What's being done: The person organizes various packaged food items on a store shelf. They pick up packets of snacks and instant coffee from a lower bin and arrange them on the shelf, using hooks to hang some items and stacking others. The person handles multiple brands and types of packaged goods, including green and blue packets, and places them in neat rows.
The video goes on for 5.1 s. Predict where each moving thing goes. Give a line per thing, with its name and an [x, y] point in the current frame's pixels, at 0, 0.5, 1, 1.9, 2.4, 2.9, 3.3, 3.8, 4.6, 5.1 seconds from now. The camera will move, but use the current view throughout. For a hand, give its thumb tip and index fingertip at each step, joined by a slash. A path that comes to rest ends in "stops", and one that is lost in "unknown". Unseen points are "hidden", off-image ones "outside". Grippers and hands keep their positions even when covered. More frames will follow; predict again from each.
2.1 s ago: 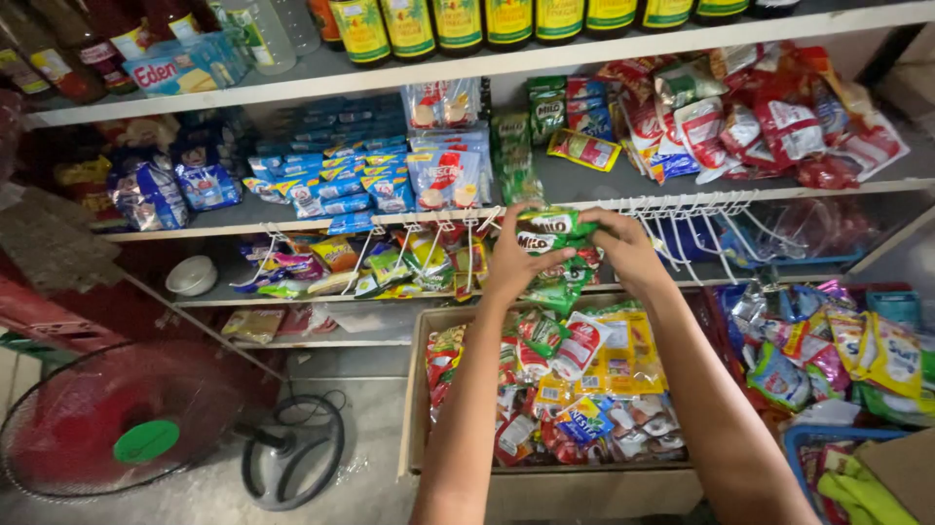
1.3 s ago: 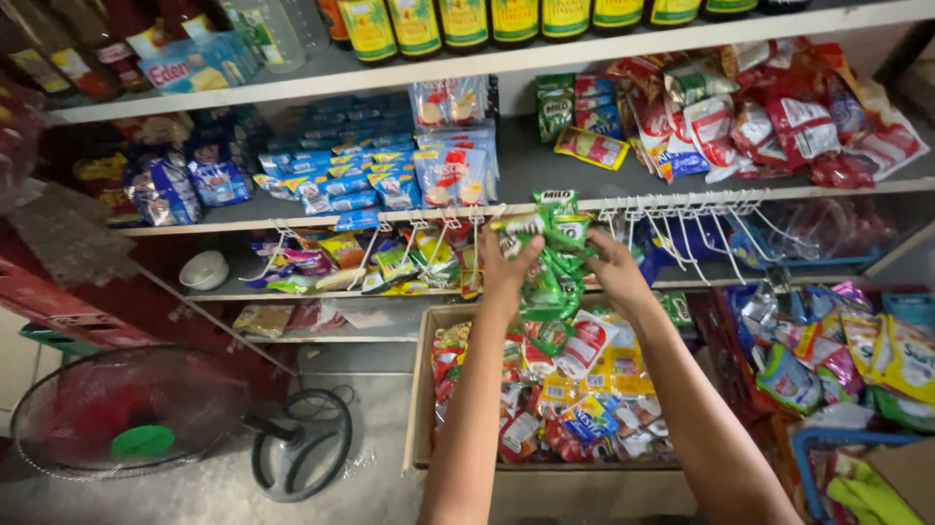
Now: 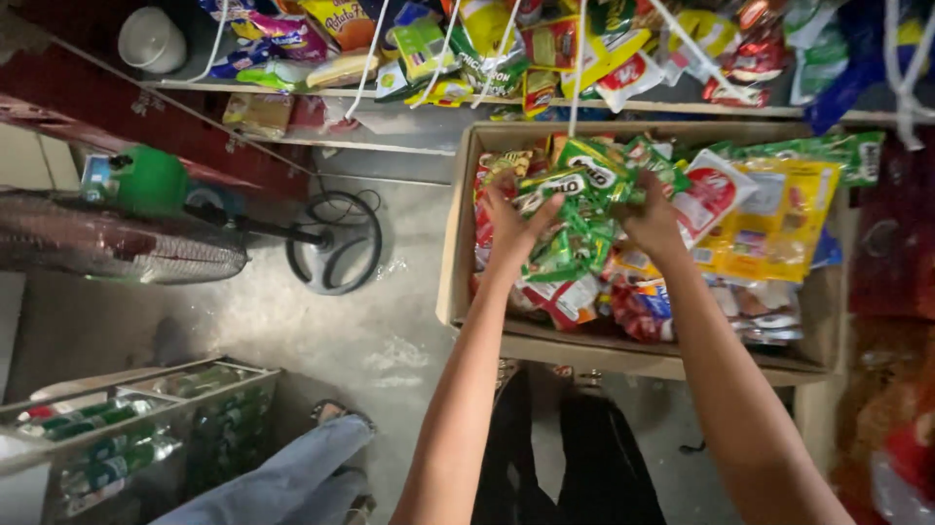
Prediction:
green Milo sachet strip: [574, 211] [566, 198] [534, 226] stops
white wire hook: [694, 47] [694, 47] [659, 44] outside outside outside outside hidden hidden hidden
left hand: [562, 202]/[509, 173] [546, 232]/[561, 166] [643, 101]/[623, 80] outside outside outside outside [841, 0]/outside outside outside
right hand: [617, 208]/[642, 172] [576, 217]/[583, 179] [732, 88]/[727, 63] outside outside outside outside outside outside outside

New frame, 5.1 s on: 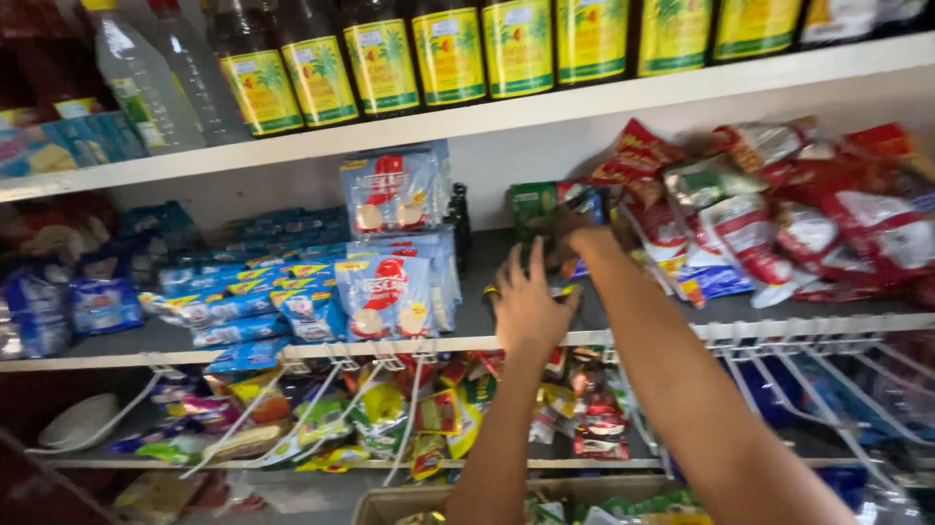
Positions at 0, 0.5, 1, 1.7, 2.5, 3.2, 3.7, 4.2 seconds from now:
yellow and red packet: [544, 295] [560, 309] [540, 361] outside [469, 517] outside stops
blue Nestea apple sachet strip: [587, 226] [631, 242] [625, 287] [625, 287] [625, 287] [625, 287] [623, 288] [608, 355]
green Milo sachet strip: [535, 216] [562, 261] [548, 268] stops
left hand: [577, 291]/[537, 237] [549, 292]/[560, 262] [520, 343]/[491, 317] outside outside [594, 380]/[593, 329] [622, 317]/[621, 302] [578, 377]/[577, 367]
right hand: [556, 257]/[556, 218] [599, 303]/[585, 258] [586, 311]/[547, 315] outside/[512, 521] outside/[442, 521] [622, 367]/[605, 325] [654, 354]/[637, 315] [647, 307]/[619, 312]

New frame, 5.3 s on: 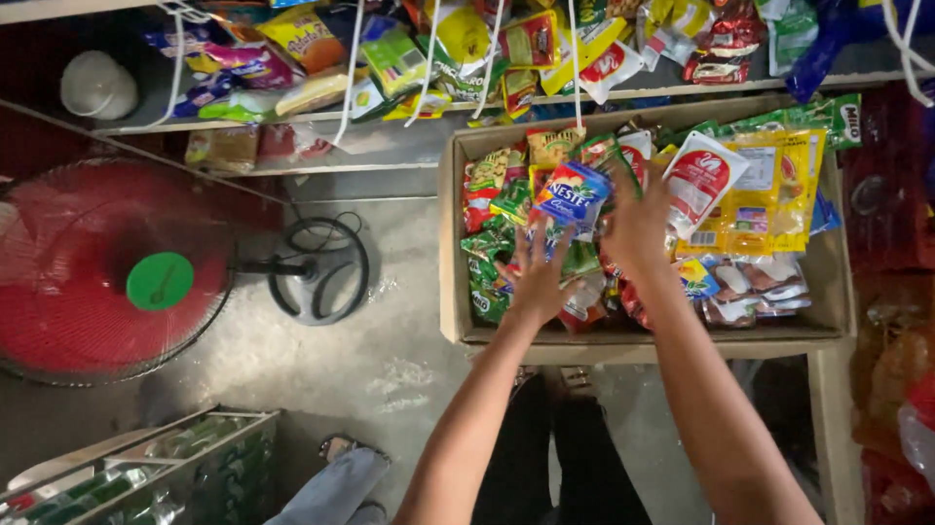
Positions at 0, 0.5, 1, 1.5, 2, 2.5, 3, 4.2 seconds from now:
blue Nestea apple sachet strip: [570, 200] [556, 199] [535, 225] [515, 248] stops
green Milo sachet strip: outside outside outside outside outside [734, 47] [654, 199] [610, 247]
left hand: [586, 284]/[572, 223] [579, 265]/[572, 214] [719, 36]/[732, 1] outside outside [689, 217]/[634, 186] [653, 321]/[644, 274] [619, 254]/[593, 213]
right hand: [613, 221]/[618, 159] [597, 228]/[584, 172] [772, 42]/outside outside outside [722, 111]/[711, 76] [654, 244]/[697, 180] [644, 265]/[635, 234]

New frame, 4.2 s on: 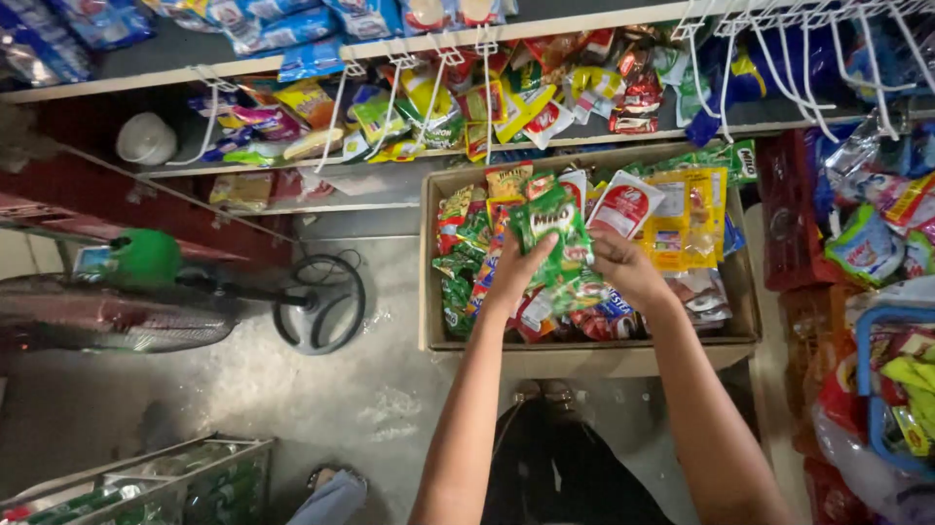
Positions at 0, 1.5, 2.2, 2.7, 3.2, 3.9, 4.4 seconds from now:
green Milo sachet strip: [555, 241] [565, 222] stops
blue Nestea apple sachet strip: outside outside outside outside outside outside [595, 144]
left hand: [553, 239]/[539, 214] [688, 65]/outside [754, 41]/outside [709, 59]/outside [717, 22]/[708, 13] [594, 8]/[633, 25] [548, 174]/[589, 132]
right hand: [590, 259]/[581, 234] [708, 74]/[702, 29] outside outside [750, 13]/[724, 5] [750, 43]/[742, 11] [637, 173]/[638, 155]

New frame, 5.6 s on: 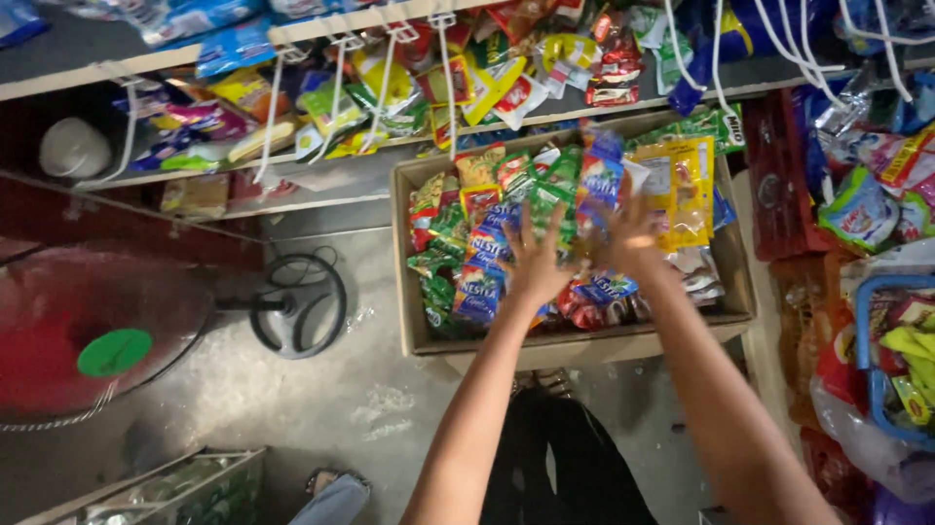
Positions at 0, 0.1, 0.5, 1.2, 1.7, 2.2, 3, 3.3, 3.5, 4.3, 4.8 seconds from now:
blue Nestea apple sachet strip: [599, 182] [596, 183] [587, 177] [593, 204] stops
blue and yellow Nestea lemon sachet strip: outside outside outside outside outside outside outside outside outside [691, 95] [647, 167]
left hand: [585, 271]/[561, 204] [554, 270]/[569, 212] [556, 267]/[563, 211] [667, 60]/outside outside outside outside outside outside [618, 124]/[620, 71] [610, 140]/[588, 88]
right hand: [587, 235]/[584, 199] [568, 248]/[574, 204] [562, 240]/[564, 201] [705, 92]/[693, 41] outside outside outside outside outside [667, 107]/[674, 63] [581, 210]/[585, 177]

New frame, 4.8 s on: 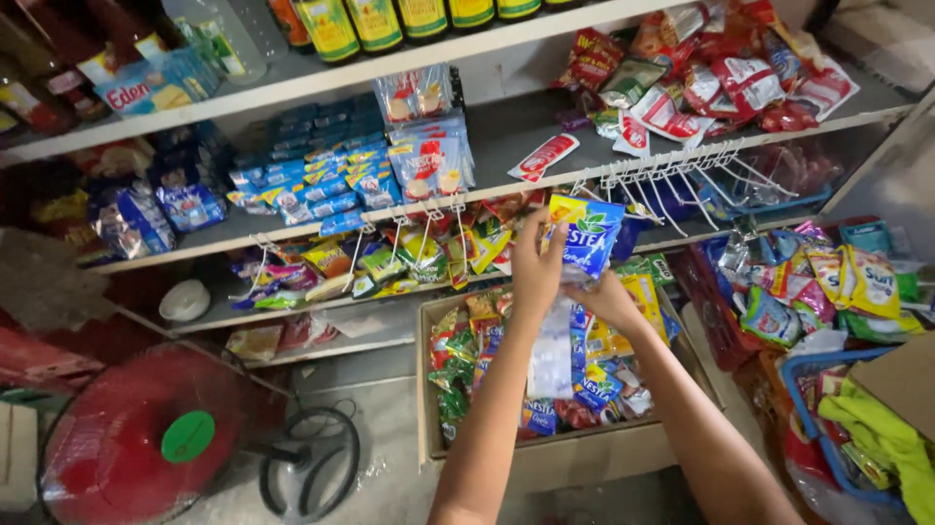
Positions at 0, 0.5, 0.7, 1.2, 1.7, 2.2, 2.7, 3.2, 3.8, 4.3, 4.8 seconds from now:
blue and yellow Nestea lemon sachet strip: [584, 238] [551, 274] [565, 286] [529, 331] [459, 313] [461, 319] [459, 332] stops
red and white sauce pouch: [544, 156] [544, 156] [544, 156] [544, 156] [544, 156] [544, 156] [544, 156] [579, 140] [566, 215] [491, 300] [474, 303]
left hand: [563, 226]/[550, 210] [541, 273]/[526, 261] [552, 282]/[549, 278] [520, 328]/[506, 324] [498, 374]/[466, 347] [497, 370]/[463, 341] [555, 226]/[543, 195] [550, 181]/[557, 170] [545, 216]/[547, 187] [505, 374]/[484, 337] [506, 376]/[483, 340]
right hand: [564, 289]/[563, 270] [566, 262]/[558, 251] [578, 283]/[566, 267] [549, 319]/[541, 300] [466, 346]/[460, 321] [484, 349]/[470, 339] [557, 225]/[549, 196] [584, 211]/[574, 177] [557, 259]/[554, 239] [503, 325]/[514, 300] [493, 343]/[484, 318]

